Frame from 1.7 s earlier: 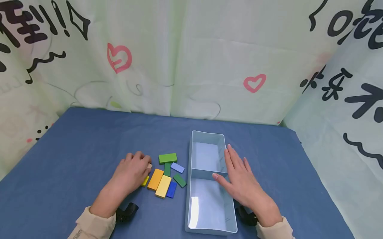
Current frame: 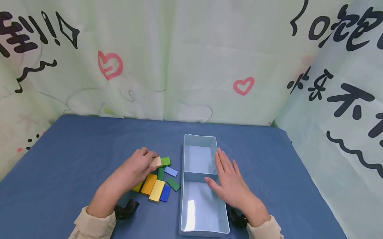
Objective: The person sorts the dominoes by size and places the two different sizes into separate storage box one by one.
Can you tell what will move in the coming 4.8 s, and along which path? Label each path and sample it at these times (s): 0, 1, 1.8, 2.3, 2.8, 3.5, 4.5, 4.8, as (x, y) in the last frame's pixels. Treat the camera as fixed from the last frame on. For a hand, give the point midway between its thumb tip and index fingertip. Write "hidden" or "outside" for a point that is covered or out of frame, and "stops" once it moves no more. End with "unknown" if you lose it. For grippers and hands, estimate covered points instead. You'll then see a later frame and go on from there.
pale pink wooden domino: (156, 163) (173, 167) (186, 177) (203, 192) (208, 207) (199, 222) (191, 225) (191, 225)
left hand: (162, 162) (180, 166) (192, 177) (209, 190) (212, 207) (208, 218) (197, 186) (186, 171)

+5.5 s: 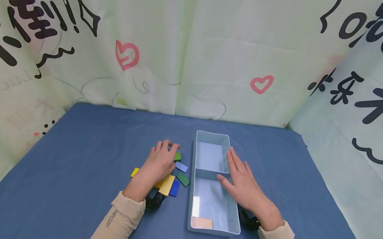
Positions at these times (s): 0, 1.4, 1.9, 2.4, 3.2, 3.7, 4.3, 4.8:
large light green domino: (177, 157) (172, 150) (175, 144) (181, 145) (211, 179) (217, 200) hidden hidden
left hand: (184, 154) (181, 154) (185, 150) (187, 154) (219, 187) (221, 210) (221, 217) (219, 214)

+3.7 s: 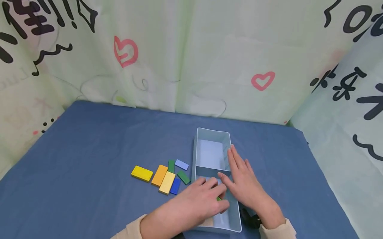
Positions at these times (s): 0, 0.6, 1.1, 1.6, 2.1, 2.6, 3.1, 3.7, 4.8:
large light green domino: (218, 199) hidden hidden hidden (205, 210) stops
bright yellow domino: (142, 173) (142, 173) (142, 173) (142, 173) (142, 173) (142, 173) (142, 173) (147, 174) (169, 167)
left hand: (222, 207) (222, 214) (220, 211) (218, 212) (198, 189) (170, 168) (156, 172) (157, 174) (170, 167)

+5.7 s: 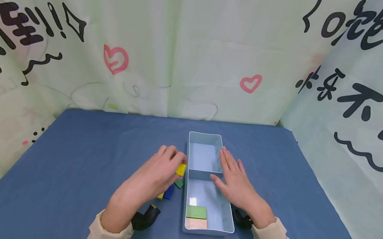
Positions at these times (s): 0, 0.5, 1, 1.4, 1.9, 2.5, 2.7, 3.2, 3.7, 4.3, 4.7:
bright yellow domino: (180, 169) (199, 180) (212, 203) (206, 201) hidden hidden hidden (197, 197) stops
left hand: (186, 171) (206, 181) (217, 201) (215, 200) (214, 194) (210, 199) (211, 199) (201, 180) (180, 165) (167, 171) (163, 175)

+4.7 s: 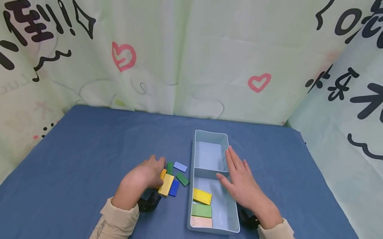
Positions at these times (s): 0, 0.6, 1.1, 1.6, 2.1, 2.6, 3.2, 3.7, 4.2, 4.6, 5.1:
orange domino: (163, 175) (160, 175) (161, 175) (162, 174) (164, 167) (173, 166) (187, 172) (199, 177) (209, 182) (214, 198) (209, 194)
left hand: (169, 173) (165, 172) (167, 172) (168, 173) (170, 166) (180, 162) (191, 167) (203, 173) (219, 186) (220, 194) (218, 191)

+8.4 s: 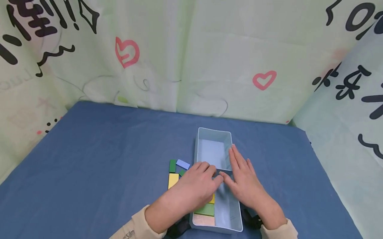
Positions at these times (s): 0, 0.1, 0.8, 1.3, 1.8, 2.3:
left hand: (220, 183) (219, 179) (193, 161) (179, 160) (181, 168) (185, 175)

